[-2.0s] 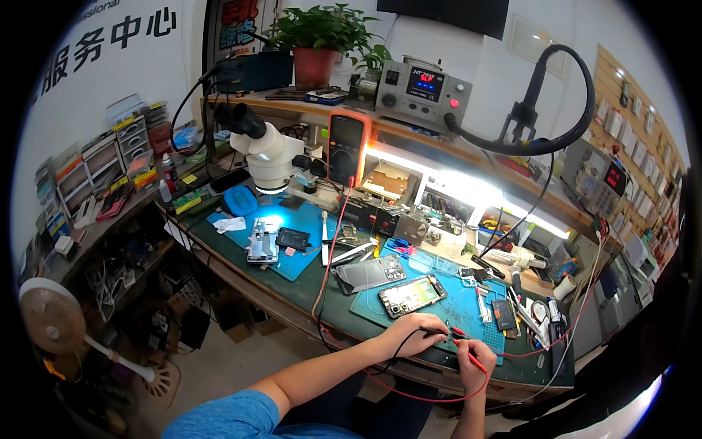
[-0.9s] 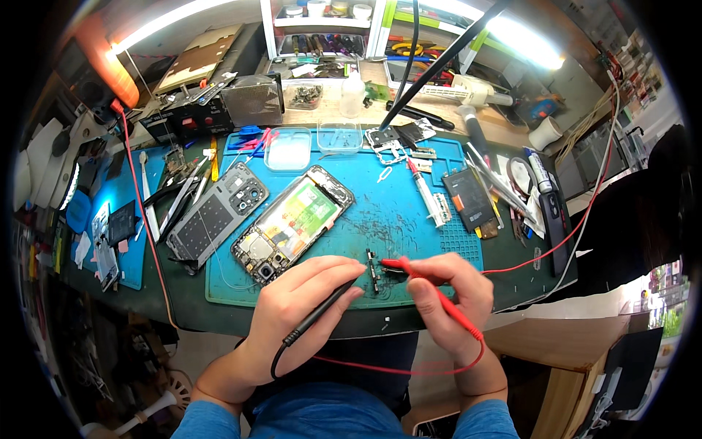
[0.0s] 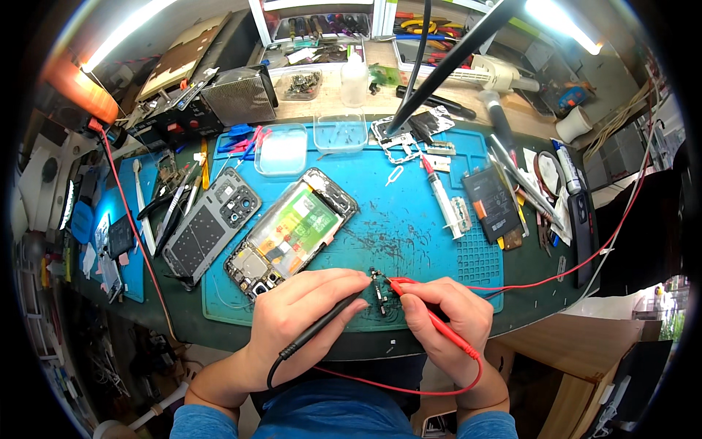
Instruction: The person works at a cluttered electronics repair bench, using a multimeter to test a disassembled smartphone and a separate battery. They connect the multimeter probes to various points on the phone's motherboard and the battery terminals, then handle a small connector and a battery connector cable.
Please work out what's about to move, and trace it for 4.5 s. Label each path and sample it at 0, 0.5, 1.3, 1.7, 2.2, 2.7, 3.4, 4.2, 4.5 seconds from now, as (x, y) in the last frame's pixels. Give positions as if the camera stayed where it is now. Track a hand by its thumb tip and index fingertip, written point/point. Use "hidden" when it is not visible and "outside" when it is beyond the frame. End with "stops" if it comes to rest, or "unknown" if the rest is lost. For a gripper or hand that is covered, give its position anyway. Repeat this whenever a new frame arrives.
red multimeter probe: (443, 328) (444, 330) (443, 331) (445, 330) (451, 313) (456, 297) (449, 310) (448, 317) (446, 319)
black multimeter probe: (321, 323) (321, 325) (323, 323) (324, 323) (347, 302) (357, 286) (343, 295) (331, 305) (331, 303)
right hand: (401, 300)/(403, 287) (401, 303)/(403, 288) (400, 300)/(402, 289) (402, 299)/(405, 290) (414, 285)/(411, 279) (419, 269)/(418, 274) (409, 282)/(410, 277) (404, 285)/(405, 279) (404, 287)/(405, 281)

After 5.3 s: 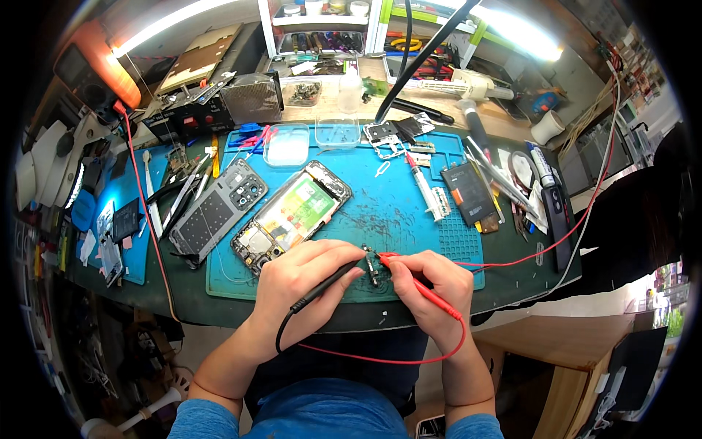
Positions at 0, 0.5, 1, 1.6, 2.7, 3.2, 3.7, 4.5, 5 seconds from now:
red multimeter probe: (433, 297) (444, 321) (440, 321) (446, 314) (432, 322) (434, 323) (427, 314) (437, 311) (429, 315)
black multimeter probe: (325, 285) (323, 286) (325, 286) (347, 276) (325, 283) (322, 286) (325, 285) (343, 277) (329, 282)
left hand: (353, 274)/(360, 255) (355, 273)/(360, 255) (355, 273)/(360, 255) (370, 273)/(372, 254) (356, 273)/(360, 254) (355, 272)/(360, 254) (352, 273)/(358, 253) (368, 273)/(369, 255) (358, 273)/(362, 254)
right hand: (390, 266)/(393, 261) (398, 293)/(404, 283) (398, 289)/(402, 297) (413, 284)/(416, 297) (394, 289)/(402, 301) (391, 290)/(398, 294) (388, 285)/(392, 286) (398, 283)/(403, 285) (390, 284)/(394, 285)

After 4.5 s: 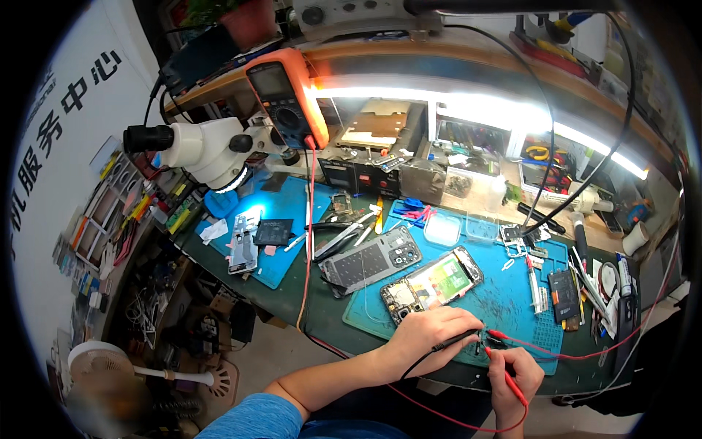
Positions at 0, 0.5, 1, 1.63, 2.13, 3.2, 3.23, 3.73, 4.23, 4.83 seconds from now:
black multimeter probe: (454, 339) (442, 340) (440, 341) (439, 340) (430, 341) (429, 344) (429, 344) (429, 344) (445, 342) (446, 340)
left hand: (474, 341)/(480, 326) (466, 339)/(475, 324) (465, 339)/(474, 324) (465, 339)/(474, 325) (460, 346)/(466, 334) (460, 346)/(466, 336) (460, 346)/(466, 336) (459, 347)/(467, 337) (467, 348)/(471, 336) (469, 348)/(473, 337)

